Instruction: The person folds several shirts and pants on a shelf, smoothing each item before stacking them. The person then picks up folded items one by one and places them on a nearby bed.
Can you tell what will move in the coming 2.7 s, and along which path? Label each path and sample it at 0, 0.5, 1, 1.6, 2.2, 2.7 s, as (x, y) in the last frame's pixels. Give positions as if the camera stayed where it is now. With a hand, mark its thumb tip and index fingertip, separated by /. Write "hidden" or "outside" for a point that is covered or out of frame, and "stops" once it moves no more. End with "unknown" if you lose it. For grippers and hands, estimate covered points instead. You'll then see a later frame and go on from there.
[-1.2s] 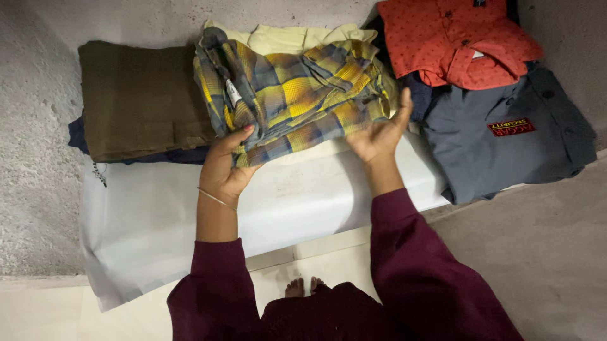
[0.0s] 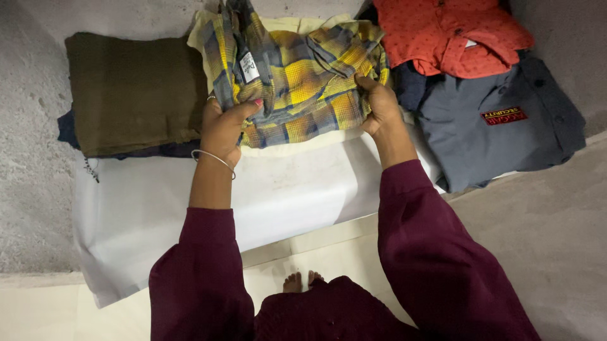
yellow and grey plaid shirt: (296, 85) (295, 85) (298, 88) (297, 91) (300, 92) (325, 95)
left hand: (259, 104)/(252, 90) (260, 105)/(255, 89) (264, 108)/(255, 88) (268, 111)/(254, 96) (269, 114)/(257, 95) (290, 117)/(283, 94)
right hand: (358, 76)/(349, 73) (356, 79)/(352, 73) (359, 82)/(357, 77) (361, 86)/(368, 81) (368, 94)/(370, 89) (406, 101)/(407, 92)

